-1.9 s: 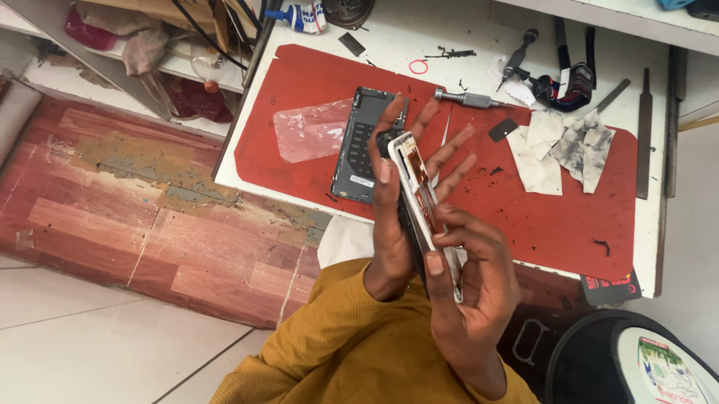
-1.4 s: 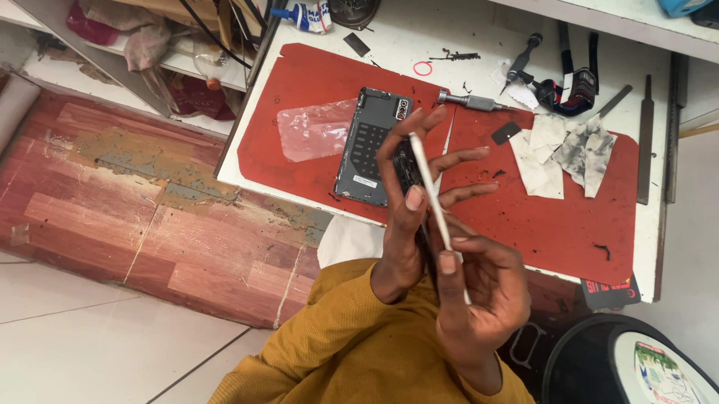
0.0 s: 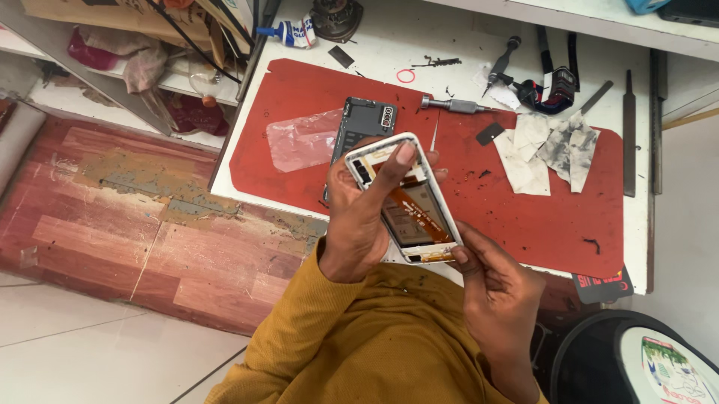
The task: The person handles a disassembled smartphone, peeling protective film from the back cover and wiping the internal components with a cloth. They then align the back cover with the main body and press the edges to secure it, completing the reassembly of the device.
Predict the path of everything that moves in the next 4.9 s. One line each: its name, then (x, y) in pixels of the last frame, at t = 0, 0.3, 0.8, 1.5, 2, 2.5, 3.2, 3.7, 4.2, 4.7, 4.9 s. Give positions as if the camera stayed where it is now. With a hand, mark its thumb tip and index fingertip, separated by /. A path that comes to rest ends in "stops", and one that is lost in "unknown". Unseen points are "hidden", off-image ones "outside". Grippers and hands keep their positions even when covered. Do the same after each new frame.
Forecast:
white-framed smartphone with exposed internals: (408, 202) (417, 195) (484, 161) (489, 170) (490, 161) (481, 150) (466, 149) (460, 160) (436, 144) (440, 180) (432, 167)
left hand: (405, 157)/(412, 148) (429, 166)/(425, 161) (480, 149)/(481, 128) (454, 154)/(458, 152) (453, 142)/(462, 129) (449, 132)/(457, 120) (433, 118)/(437, 105) (432, 139)/(441, 140) (402, 131)/(410, 120) (391, 167)/(434, 102) (392, 162)/(398, 141)
right hand: (455, 248)/(457, 221) (471, 233)/(465, 205) (531, 144)/(524, 129) (541, 156)/(522, 148) (543, 159)/(524, 141) (527, 137)/(510, 146) (499, 177)/(472, 180) (502, 190)/(476, 188) (486, 203)/(460, 199) (516, 233)/(470, 208) (510, 235)/(535, 196)

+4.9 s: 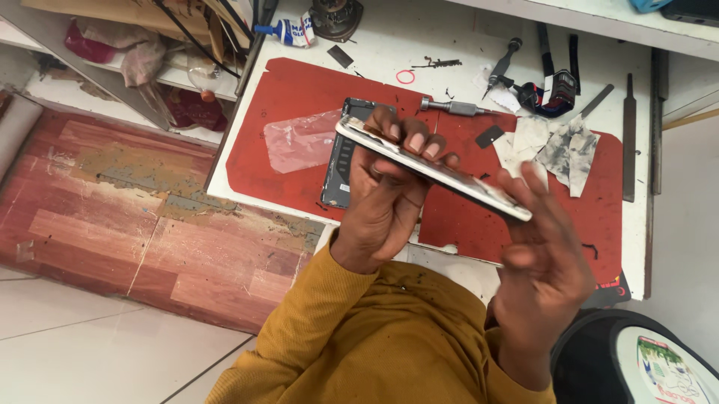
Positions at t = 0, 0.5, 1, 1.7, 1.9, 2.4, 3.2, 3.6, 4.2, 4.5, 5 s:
white-framed smartphone with exposed internals: (431, 169) (418, 178) (402, 173) (405, 179) (441, 159) (445, 180) (423, 189) (453, 194) (439, 200) (416, 172) (396, 194)
left hand: (391, 165)/(397, 143) (388, 177)/(376, 156) (418, 186)/(384, 145) (435, 198)/(405, 175) (423, 170)/(399, 110) (421, 179)/(390, 135) (432, 194)/(410, 165) (430, 177)/(428, 131) (427, 168)/(407, 113) (392, 137)/(370, 96) (328, 150)/(389, 111)
right hand: (511, 240)/(537, 200) (504, 200)/(506, 175) (462, 207)/(473, 187) (442, 202)/(454, 176) (488, 205)/(495, 189) (556, 220)/(516, 183) (461, 202)/(470, 182) (479, 190)/(479, 180) (492, 208)/(476, 191) (502, 216)/(465, 203) (464, 221)/(441, 202)

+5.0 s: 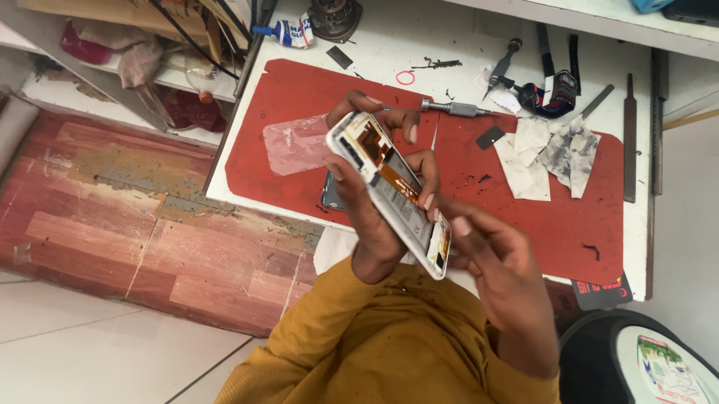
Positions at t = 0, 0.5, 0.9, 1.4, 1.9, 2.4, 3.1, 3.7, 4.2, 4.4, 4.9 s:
white-framed smartphone with exposed internals: (393, 194) (440, 206) (444, 224) (451, 229) (451, 231) (449, 240) (497, 230) (436, 242) (434, 275) (438, 276) (516, 202)
left hand: (325, 150)/(386, 111) (436, 138)/(426, 122) (442, 144)/(463, 156) (448, 151)/(471, 166) (452, 153)/(460, 162) (461, 159)/(463, 170) (427, 141)/(446, 159) (425, 272)/(446, 242) (418, 281)/(440, 263) (431, 272)/(443, 265) (509, 178)/(493, 167)
right hand: (461, 220)/(438, 202) (468, 221)/(449, 199) (456, 214)/(426, 184) (482, 209)/(430, 209) (480, 217)/(428, 215) (483, 227)/(419, 224) (560, 238)/(451, 191) (429, 277)/(443, 204) (432, 293)/(446, 217) (436, 296)/(441, 227) (509, 183)/(486, 203)

